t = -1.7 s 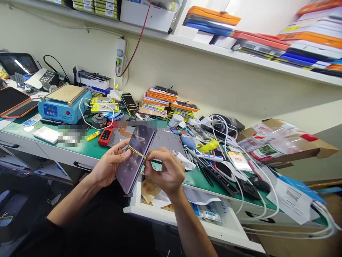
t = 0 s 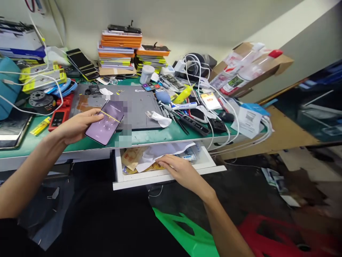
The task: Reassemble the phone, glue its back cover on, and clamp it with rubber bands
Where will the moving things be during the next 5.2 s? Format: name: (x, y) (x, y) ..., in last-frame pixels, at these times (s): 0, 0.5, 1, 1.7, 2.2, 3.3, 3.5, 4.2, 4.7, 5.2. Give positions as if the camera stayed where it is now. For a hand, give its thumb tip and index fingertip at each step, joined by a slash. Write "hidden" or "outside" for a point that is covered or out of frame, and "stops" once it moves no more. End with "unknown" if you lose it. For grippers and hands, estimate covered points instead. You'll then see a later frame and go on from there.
smartphone with silver back: (106, 122) (112, 121) (109, 124) (111, 121) (115, 119) (110, 128) (106, 130) (92, 107) (106, 114) (106, 119)
yellow rubber band: (110, 116) (115, 119) (111, 122) (113, 120) (113, 119) (106, 128) (102, 129) (101, 122) (101, 118) (105, 123)
yellow rubber band: hidden hidden hidden (156, 122) (146, 119) (132, 135) (133, 141) (121, 125) (122, 122) (129, 119)
left hand: (107, 117)/(109, 117) (113, 116)/(111, 114) (99, 119)/(103, 108) (102, 129)/(97, 112) (93, 117)/(96, 115) (89, 135)/(107, 127) (83, 138)/(101, 129) (75, 115)/(85, 109) (96, 123)/(99, 122) (99, 126)/(104, 124)
right hand: (160, 163)/(155, 164) (153, 159)/(152, 161) (140, 161)/(138, 163) (156, 116)/(149, 120) (137, 127)/(138, 114) (123, 144)/(124, 121) (121, 147)/(123, 124) (131, 157)/(128, 164) (147, 147)/(139, 142) (192, 126)/(153, 106)

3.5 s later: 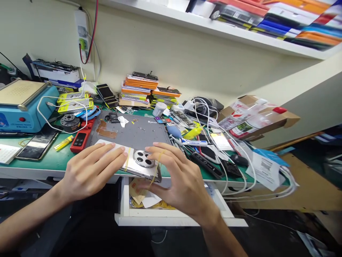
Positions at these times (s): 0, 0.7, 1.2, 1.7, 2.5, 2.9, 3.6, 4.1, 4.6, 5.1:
smartphone with silver back: (131, 161) (120, 137) (127, 142) (128, 147) (120, 163) (121, 168) (116, 171) (109, 166) (108, 153) (102, 144)
yellow rubber band: (127, 159) (124, 149) (122, 145) (126, 150) hidden hidden hidden hidden hidden (100, 147)
yellow rubber band: (154, 176) (141, 156) (147, 157) (148, 151) (144, 170) (146, 175) (134, 177) (123, 165) (123, 155) (116, 143)
left hand: (109, 164)/(126, 158) (104, 141)/(113, 137) (117, 148)/(119, 147) (121, 152)/(124, 151) (102, 160)/(113, 158) (97, 165)/(117, 162) (92, 166)/(109, 162) (88, 165)/(99, 161) (91, 157)/(97, 153) (95, 147)/(101, 143)
right hand: (140, 179)/(147, 159) (149, 192)/(144, 197) (168, 186)/(164, 182) (213, 174)/(172, 142) (122, 183)/(128, 143) (121, 182)/(117, 153) (105, 199)/(106, 163) (106, 186)/(99, 144) (119, 167)/(113, 150) (122, 150)/(126, 156)

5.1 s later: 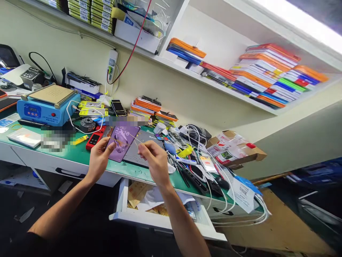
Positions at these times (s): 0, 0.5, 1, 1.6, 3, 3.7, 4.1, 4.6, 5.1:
smartphone with silver back: (122, 141) (126, 147) (122, 146) (119, 150) (135, 155) (149, 162) (160, 163) (151, 167) (135, 166)
yellow rubber band: (120, 143) (125, 146) (124, 143) (121, 148) hidden hidden hidden hidden (135, 169)
yellow rubber band: (136, 141) (137, 134) (137, 134) (148, 148) (149, 157) (156, 161) (160, 164) (157, 167) (153, 167)
left hand: (117, 142)/(118, 142) (126, 146)/(124, 132) (128, 133)/(128, 134) (126, 137)/(126, 137) (130, 156)/(139, 151) (143, 165)/(152, 155) (147, 164)/(154, 156) (146, 163)/(154, 154) (149, 167)/(145, 150)
right hand: (141, 145)/(140, 152) (141, 133)/(140, 128) (146, 136)/(141, 128) (166, 159)/(166, 148) (138, 161)/(146, 143) (146, 167)/(140, 146) (165, 169)/(149, 146) (167, 146)/(158, 142) (157, 152)/(152, 154)

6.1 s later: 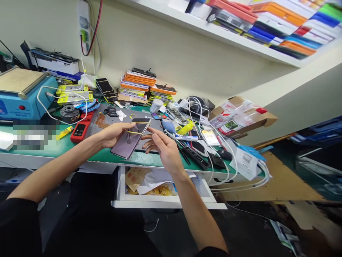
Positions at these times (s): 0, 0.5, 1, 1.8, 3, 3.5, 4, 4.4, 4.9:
smartphone with silver back: (131, 138) (111, 124) (113, 126) (125, 123) (125, 121) (126, 120) (130, 127) (141, 126) (141, 143)
yellow rubber band: (134, 133) (114, 120) (115, 125) (127, 118) (122, 119) (124, 118) (127, 120) (131, 123) hidden
yellow rubber band: (140, 123) (122, 112) (125, 113) (125, 112) (119, 117) (114, 109) (114, 113) (114, 118) hidden
yellow rubber band: hidden hidden hidden hidden hidden (170, 137) (149, 137) (175, 135) (173, 148)
left hand: (138, 125)/(138, 129) (125, 120)/(129, 126) (128, 120)/(133, 130) (124, 117)/(130, 118) (119, 117)/(128, 116) (125, 112)/(129, 115) (135, 118)/(122, 113) (123, 137)/(125, 139) (132, 140)/(133, 141)
right hand: (153, 135)/(144, 130) (153, 184)/(148, 192) (147, 185)/(135, 183) (161, 178)/(155, 179) (171, 185)/(168, 186) (167, 138)/(163, 136) (140, 141)/(138, 134) (162, 135)/(159, 129) (166, 154)/(161, 133)

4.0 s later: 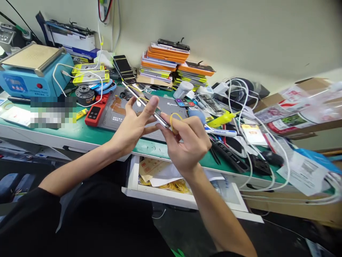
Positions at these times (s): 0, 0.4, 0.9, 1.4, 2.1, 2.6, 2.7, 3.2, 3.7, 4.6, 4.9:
smartphone with silver back: (150, 109) (168, 105) (167, 128) (160, 124) (138, 86) (126, 100) (127, 101) (149, 117) (139, 135) (122, 105) (140, 121)
yellow rubber band: (175, 121) (223, 119) (218, 138) (189, 136) (152, 111) (156, 128) (160, 129) (176, 115) (155, 146) (131, 134) (146, 126)
left hand: (160, 95)/(140, 92) (142, 119)/(143, 122) (154, 123)/(154, 125) (140, 117)/(145, 123) (123, 94)/(122, 96) (120, 96)/(115, 108) (123, 97)/(119, 109) (143, 121)/(139, 119) (137, 135)/(139, 137) (113, 109)/(115, 111) (124, 115)/(126, 119)
right hand: (162, 126)/(161, 117) (199, 118)/(196, 110) (204, 145)/(201, 115) (164, 143)/(182, 123) (146, 132)/(152, 145) (215, 159)/(208, 157) (211, 153)/(226, 138) (222, 151)/(187, 119) (130, 159)/(138, 121) (135, 171)/(120, 189) (192, 161)/(172, 127)

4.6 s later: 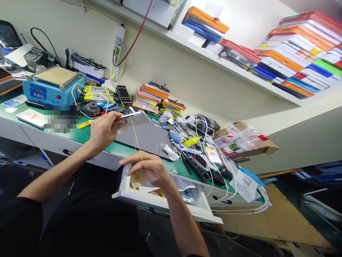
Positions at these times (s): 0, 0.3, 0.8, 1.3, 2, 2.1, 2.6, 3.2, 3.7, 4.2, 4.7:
smartphone with silver back: (131, 119) (140, 131) (141, 132) (131, 134) (132, 141) (133, 139) (132, 131) (139, 133) (152, 125) (149, 136) (140, 133)
yellow rubber band: hidden hidden hidden hidden hidden hidden hidden hidden (153, 122) (150, 133) (140, 129)
yellow rubber band: hidden hidden hidden hidden hidden hidden hidden hidden (154, 109) (155, 121) (142, 121)
yellow rubber band: (136, 137) (146, 132) (151, 136) (145, 139) (142, 144) (141, 142) (137, 133) (146, 136) (151, 137) (144, 147) (139, 140)
left hand: (125, 120)/(125, 122) (130, 125)/(129, 129) (134, 132)/(137, 131) (129, 137)/(134, 139) (125, 145)/(134, 145) (126, 142)/(133, 142) (122, 132)/(130, 132) (132, 134)/(141, 133) (138, 121)/(143, 123) (153, 134)/(150, 130) (143, 123)/(148, 127)
right hand: (137, 162)/(125, 176) (172, 155)/(162, 134) (147, 139)/(151, 119) (136, 149)/(136, 125) (140, 141)/(140, 146) (141, 134)/(139, 139) (152, 123)/(146, 118) (156, 128)/(150, 131) (160, 136)/(158, 130) (153, 146)/(148, 139) (159, 162)/(150, 159)

